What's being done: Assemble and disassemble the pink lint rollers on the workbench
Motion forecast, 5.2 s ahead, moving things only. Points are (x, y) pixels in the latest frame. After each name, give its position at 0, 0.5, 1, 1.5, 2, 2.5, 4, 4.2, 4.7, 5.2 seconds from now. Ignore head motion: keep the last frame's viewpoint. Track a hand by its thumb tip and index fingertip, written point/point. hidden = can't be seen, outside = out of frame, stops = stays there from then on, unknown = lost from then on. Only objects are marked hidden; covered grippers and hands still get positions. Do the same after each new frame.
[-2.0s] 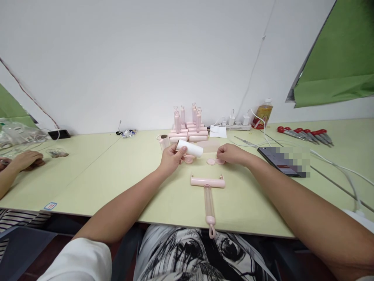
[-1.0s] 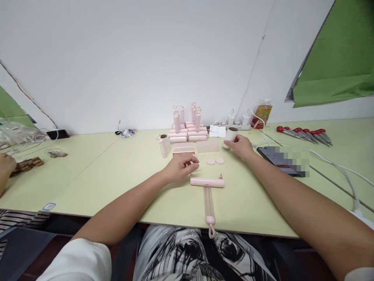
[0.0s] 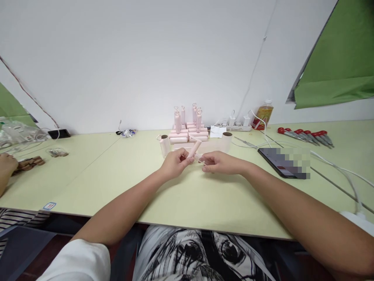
pink roller housing: (193, 151) (195, 165) (196, 164) (199, 161) (211, 153) stops
translucent pink handle with loop: (203, 159) (206, 164) (208, 160) (206, 155) (220, 142) hidden (229, 137) (230, 143) (198, 141) (228, 139)
left hand: (194, 159)/(187, 160) (200, 166)/(203, 164) (200, 164)/(200, 160) (199, 164)/(200, 160) (194, 160)/(194, 156) (198, 163)/(200, 151) (184, 153)/(186, 154) (191, 156)/(191, 156) (191, 149)/(183, 148) (200, 163)/(198, 163)
right hand: (204, 169)/(207, 168) (211, 173)/(206, 174) (213, 166)/(215, 166) (210, 162)/(213, 162) (225, 152)/(223, 151) (209, 163)/(211, 163) (226, 137)/(238, 143) (228, 142)/(237, 147) (214, 141)/(206, 148) (225, 131)/(231, 140)

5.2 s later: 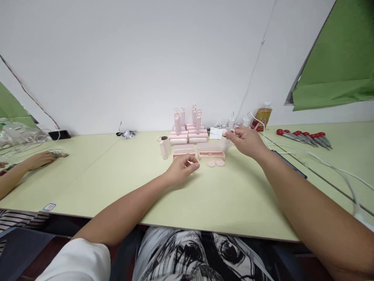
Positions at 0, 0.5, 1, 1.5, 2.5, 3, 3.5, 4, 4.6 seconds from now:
translucent pink handle with loop: (227, 140) (228, 147) (231, 146) stops
white lint paper roll: (166, 146) (166, 146) (166, 146) (166, 146) (166, 146) (166, 146) (167, 144) (166, 140) (219, 147)
left hand: (199, 165)/(198, 165) (195, 162)/(192, 167) (194, 161)/(192, 167) (194, 162)/(191, 167) (195, 163)/(191, 168) (185, 145)/(182, 151) (170, 139)/(166, 139) (169, 132)/(167, 130) (195, 148)/(193, 157)
right hand: (224, 133)/(230, 142) (225, 148)/(233, 155) (226, 141)/(235, 149) (236, 133)/(244, 142) (233, 136)/(243, 142) (237, 131)/(243, 137) (243, 128)/(246, 132) (239, 128)/(242, 134) (210, 154)/(210, 144)

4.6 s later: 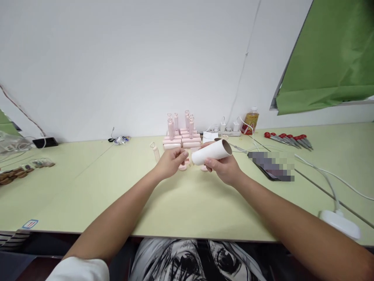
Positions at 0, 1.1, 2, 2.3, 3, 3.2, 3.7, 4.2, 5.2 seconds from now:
white lint paper roll: (211, 152) (198, 170) (198, 176) (198, 175) (198, 174) (198, 171) (199, 167) (200, 167) (198, 164)
round pink end cap: (183, 167) hidden (189, 162) (190, 164) (189, 164) (190, 160) (194, 157) (194, 156) (206, 154)
left hand: (189, 153)/(187, 162) (183, 180)/(185, 177) (192, 165)/(186, 163) (193, 169)/(189, 164) (194, 171)/(189, 161) (192, 169)/(184, 147) (197, 174)/(191, 158) (181, 181)/(177, 179) (182, 173)/(177, 170)
right hand: (203, 159)/(203, 148) (192, 177)/(195, 172) (192, 182)/(190, 175) (192, 181)/(189, 174) (192, 181)/(190, 174) (192, 176)/(191, 170) (192, 171)/(194, 169) (192, 169)/(196, 167) (197, 162)/(199, 152)

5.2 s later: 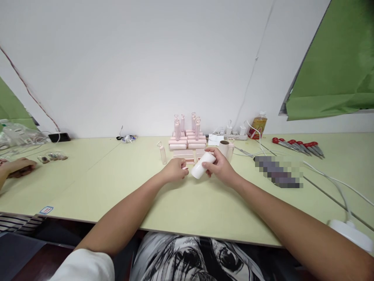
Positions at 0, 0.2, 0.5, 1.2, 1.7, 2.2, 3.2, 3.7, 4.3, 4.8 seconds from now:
white lint paper roll: (203, 165) (204, 160) (203, 163) (200, 167) (200, 165) (199, 171) (198, 177) (200, 173) (201, 171) (205, 165)
round pink end cap: (186, 167) (183, 161) (184, 161) (184, 165) (185, 164) (186, 165) (191, 165) (198, 160) (197, 158) (204, 152)
left hand: (186, 173)/(182, 170) (186, 168)/(179, 164) (187, 168)/(181, 162) (182, 177)/(187, 166) (184, 175)/(190, 165) (183, 176)/(191, 163) (186, 176)/(195, 152) (189, 171)/(196, 159) (189, 171)/(197, 155) (180, 167)/(184, 155)
right hand: (202, 163)/(205, 153) (205, 158)/(210, 155) (204, 163)/(210, 160) (202, 166)/(206, 163) (202, 163)/(207, 161) (198, 169)/(201, 167) (195, 181)/(191, 174) (196, 172)/(194, 166) (196, 172)/(195, 166) (200, 165)/(202, 149)

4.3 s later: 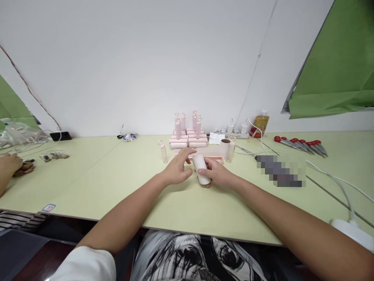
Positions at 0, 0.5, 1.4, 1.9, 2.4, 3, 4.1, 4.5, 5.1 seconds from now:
white lint paper roll: (202, 169) (206, 164) (204, 162) (200, 162) (199, 162) (198, 168) (196, 176) stops
pink roller housing: hidden (186, 160) (188, 160) (190, 163) (193, 165) (194, 171) (192, 181) stops
round pink end cap: (198, 156) (204, 150) (206, 151) (204, 150) (202, 150) hidden hidden hidden hidden
left hand: (190, 170)/(197, 153) (180, 165)/(185, 153) (187, 170)/(188, 156) (189, 154)/(190, 153) (185, 152)/(187, 157) (196, 159)/(194, 155) (192, 160)/(187, 165) (191, 155)/(189, 160) (188, 153)/(193, 159)
right hand: (197, 170)/(195, 165) (201, 163)/(203, 147) (202, 161)/(204, 152) (197, 162)/(202, 150) (192, 166)/(205, 149) (195, 175)/(198, 153) (197, 186)/(187, 163) (195, 186)/(189, 161) (192, 180)/(188, 158)

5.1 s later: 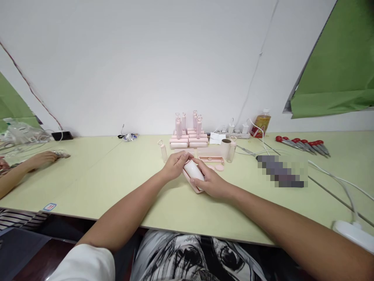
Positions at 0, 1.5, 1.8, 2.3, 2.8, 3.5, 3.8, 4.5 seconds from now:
translucent pink handle with loop: (164, 151) (164, 153) (189, 158) (192, 164) (193, 165) (197, 172) stops
left hand: (188, 153)/(193, 159) (161, 143)/(160, 139) (186, 148)/(181, 148) (185, 145)/(185, 157) (193, 154)/(191, 160) (194, 175)/(196, 174) (195, 175)/(196, 173) (196, 173)/(196, 172)
right hand: (192, 179)/(189, 158) (196, 177)/(195, 168) (193, 171)/(194, 151) (194, 173)/(194, 171) (195, 171)/(196, 169) (198, 177)/(202, 177) (197, 173)/(205, 177) (198, 166)/(204, 177)

